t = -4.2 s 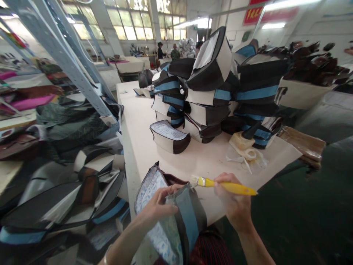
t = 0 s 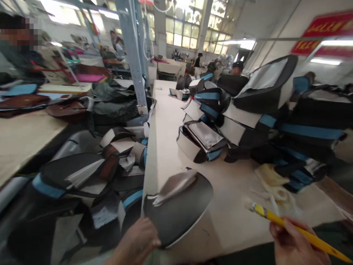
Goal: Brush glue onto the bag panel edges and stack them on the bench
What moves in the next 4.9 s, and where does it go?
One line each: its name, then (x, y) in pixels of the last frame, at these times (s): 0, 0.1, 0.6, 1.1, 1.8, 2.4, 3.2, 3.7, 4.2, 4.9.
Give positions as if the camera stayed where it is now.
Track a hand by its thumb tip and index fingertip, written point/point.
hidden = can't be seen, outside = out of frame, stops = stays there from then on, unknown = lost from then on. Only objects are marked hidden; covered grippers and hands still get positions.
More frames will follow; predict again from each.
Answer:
yellow-handled glue brush: (298, 232) (306, 241) (317, 263) (309, 247) (295, 220) (293, 221) (334, 218) (295, 197) (300, 202) (315, 240)
black and grey bag panel with blue stripe: (178, 208) (179, 210) (183, 210) (181, 211) (216, 243) (215, 244) (226, 215) (212, 208) (200, 202) (212, 234)
left hand: (156, 235)/(158, 237) (161, 208)/(161, 208) (183, 189)/(181, 190) (199, 173)/(195, 174) (235, 200)/(233, 197) (236, 206)/(237, 202) (230, 192)/(221, 191) unknown
right hand: (283, 221)/(288, 225) (293, 230)/(297, 232) (310, 254)/(308, 254) unknown

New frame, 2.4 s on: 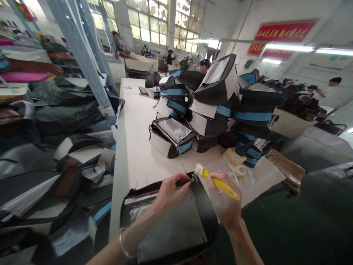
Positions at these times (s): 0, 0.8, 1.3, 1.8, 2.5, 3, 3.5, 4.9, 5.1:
yellow-handled glue brush: (217, 183) (264, 177) (248, 169) (249, 172) (232, 192) (219, 202) (212, 191) (210, 191) (200, 185)
black and grey bag panel with blue stripe: (168, 221) (179, 194) (169, 191) (160, 189) (164, 213) (158, 217) (159, 218) (156, 221) (148, 226)
left hand: (189, 184)/(191, 181) (181, 173)/(178, 175) unknown
right hand: (211, 180)/(209, 181) (261, 170)/(259, 174) (247, 166)/(248, 167) (248, 168)/(249, 171) (228, 187)/(227, 191) (214, 195)/(212, 199) (211, 189)/(210, 192) (200, 187)/(201, 190) (192, 183)/(193, 185)

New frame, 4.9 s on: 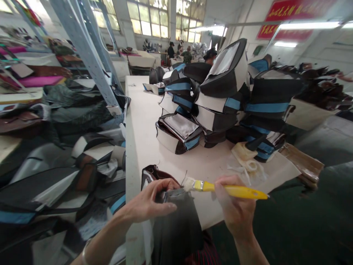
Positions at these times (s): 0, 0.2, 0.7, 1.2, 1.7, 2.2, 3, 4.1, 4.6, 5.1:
yellow-handled glue brush: (225, 189) (214, 183) (197, 182) (194, 186) (213, 178) (219, 182) (191, 175) (220, 184) (208, 183) (206, 187)
black and grey bag panel with blue stripe: (171, 217) (163, 222) (160, 222) (160, 225) (155, 224) (143, 213) (150, 229) (158, 225) (164, 227) (161, 227)
left hand: (178, 206)/(170, 198) (155, 214)/(149, 203) (141, 218)/(141, 201) (133, 219)/(139, 201) (116, 209)/(117, 198) (147, 187)/(146, 182) (172, 183)/(174, 187) (192, 198)/(185, 197) (188, 207)/(188, 197) (185, 206)/(186, 194)
right hand: (214, 184)/(215, 188) (206, 180)/(206, 182) (190, 180)/(189, 183) (191, 181)/(192, 188) (209, 173)/(209, 177) (216, 176)/(217, 181) (187, 172)/(187, 176) (219, 181)/(217, 181) (206, 180)/(207, 184) (200, 184)/(201, 187)

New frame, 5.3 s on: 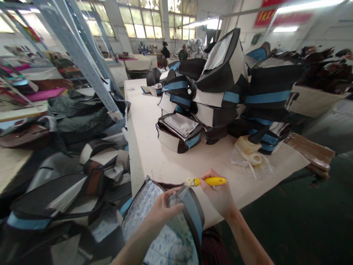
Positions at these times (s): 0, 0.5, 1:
yellow-handled glue brush: (206, 182) (215, 175) (200, 177)
left hand: (186, 203)/(186, 190) (166, 206)/(163, 198) (133, 210)/(136, 203)
right hand: (200, 181)/(201, 185) (212, 172)/(212, 172) (201, 173)/(202, 173)

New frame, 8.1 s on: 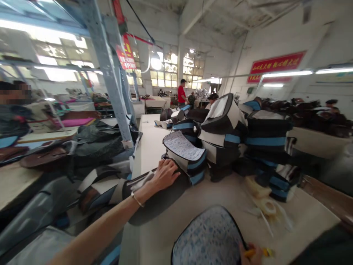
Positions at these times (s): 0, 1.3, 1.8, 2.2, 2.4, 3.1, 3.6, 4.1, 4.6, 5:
yellow-handled glue brush: hidden (280, 207) (279, 210) (283, 212) (273, 213) (275, 261) outside outside outside outside
black bag panel with brown stripe: hidden hidden hidden (184, 223) (194, 259) outside outside outside outside outside
black bag panel with blue stripe and white pocket: (152, 193) (147, 186) stops

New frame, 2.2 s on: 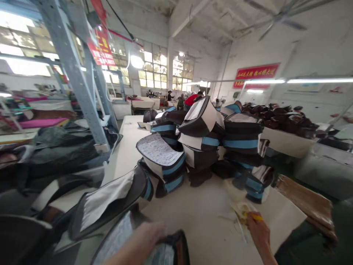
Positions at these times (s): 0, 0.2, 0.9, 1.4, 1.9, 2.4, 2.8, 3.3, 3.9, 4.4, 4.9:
yellow-handled glue brush: (253, 216) (241, 219) outside outside outside outside outside outside outside outside (196, 262)
black bag panel with brown stripe: (141, 243) outside outside outside outside outside outside outside outside outside outside
left hand: (163, 231)/(160, 244) (161, 230)/(156, 245) (187, 262)/outside (180, 262)/outside outside outside outside outside outside outside/(105, 263) (127, 250)/(129, 248)
right hand: (249, 210)/(250, 214) (235, 217)/(239, 217) outside outside outside outside outside outside outside outside (192, 254)/(195, 258)

